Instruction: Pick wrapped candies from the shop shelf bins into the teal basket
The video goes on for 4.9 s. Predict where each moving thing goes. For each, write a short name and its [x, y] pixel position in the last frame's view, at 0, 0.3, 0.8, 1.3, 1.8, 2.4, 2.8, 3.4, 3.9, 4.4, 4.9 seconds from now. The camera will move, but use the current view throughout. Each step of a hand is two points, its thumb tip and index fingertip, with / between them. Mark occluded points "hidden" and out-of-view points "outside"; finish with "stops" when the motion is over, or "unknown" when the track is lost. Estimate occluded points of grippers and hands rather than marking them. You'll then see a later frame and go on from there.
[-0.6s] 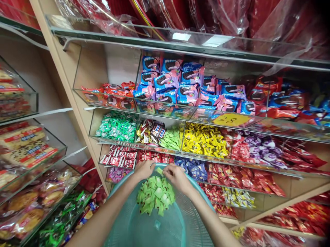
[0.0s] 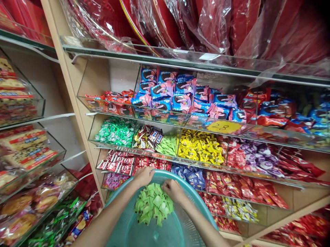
teal plastic basket: [159, 215] [162, 209] [163, 209] [162, 210] [159, 215] [162, 214] [163, 211] [162, 213] [161, 215] stops
light green wrapped candy: hidden hidden hidden [173, 143] [163, 177] [163, 176] hidden hidden hidden hidden hidden
left hand: [154, 170]/[154, 171] [156, 168]/[156, 167] [153, 168]/[153, 166] stops
right hand: [164, 186]/[164, 191] [168, 166]/[169, 172] [172, 145]/[173, 150] [173, 142]/[173, 146] [165, 176]/[164, 179] [163, 174]/[165, 174] [171, 152]/[172, 155] [167, 163]/[167, 164] [165, 191]/[166, 190] [173, 224]/[172, 217] [166, 216]/[168, 213]

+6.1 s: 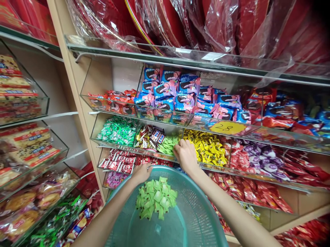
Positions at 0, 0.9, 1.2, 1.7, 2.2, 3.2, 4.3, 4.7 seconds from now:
light green wrapped candy: [174, 149] [162, 180] [162, 180] hidden hidden hidden hidden hidden
light green wrapped candy: hidden hidden hidden hidden [167, 145] [159, 180] hidden hidden
right hand: [176, 148]/[177, 151] [166, 164]/[167, 165] [164, 182]/[168, 185] [160, 177]/[163, 178] [167, 146]/[169, 149] [160, 181]/[165, 183] [171, 144]/[172, 146] [172, 141]/[173, 144]

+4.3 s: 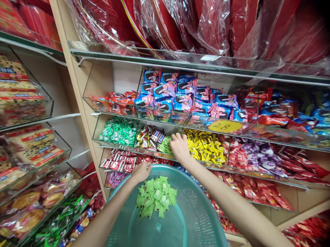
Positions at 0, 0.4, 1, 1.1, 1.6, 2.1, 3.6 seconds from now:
light green wrapped candy: hidden [172, 144] [158, 172] [156, 176] hidden hidden hidden

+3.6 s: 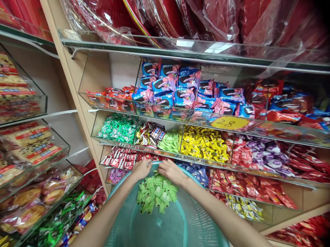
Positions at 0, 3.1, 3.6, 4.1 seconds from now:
teal plastic basket: [163, 210] [160, 202] [162, 204] [165, 205]
right hand: [159, 173]/[161, 173] [162, 131]/[164, 129] [169, 142]/[167, 136] [170, 139]/[167, 137]

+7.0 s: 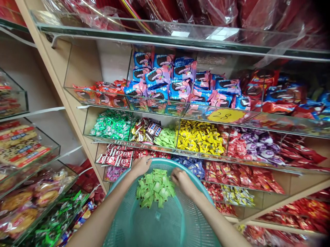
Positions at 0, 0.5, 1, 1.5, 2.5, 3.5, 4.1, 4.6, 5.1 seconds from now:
light green wrapped candy: hidden hidden hidden [173, 140] [153, 161] hidden hidden hidden hidden
right hand: [174, 176]/[172, 180] [175, 185]/[173, 187] unknown

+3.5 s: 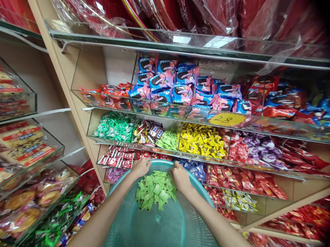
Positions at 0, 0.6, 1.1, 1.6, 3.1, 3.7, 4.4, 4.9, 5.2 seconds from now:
light green wrapped candy: hidden hidden hidden hidden hidden hidden [175, 140] [153, 174] [153, 173]
right hand: [173, 171]/[173, 175] [174, 145]/[176, 147] [174, 145]/[176, 148] [176, 138]/[176, 142] [166, 166]/[168, 170] [169, 143]/[171, 144] [176, 135]/[177, 140] [160, 170]/[160, 175] [159, 170]/[158, 176]

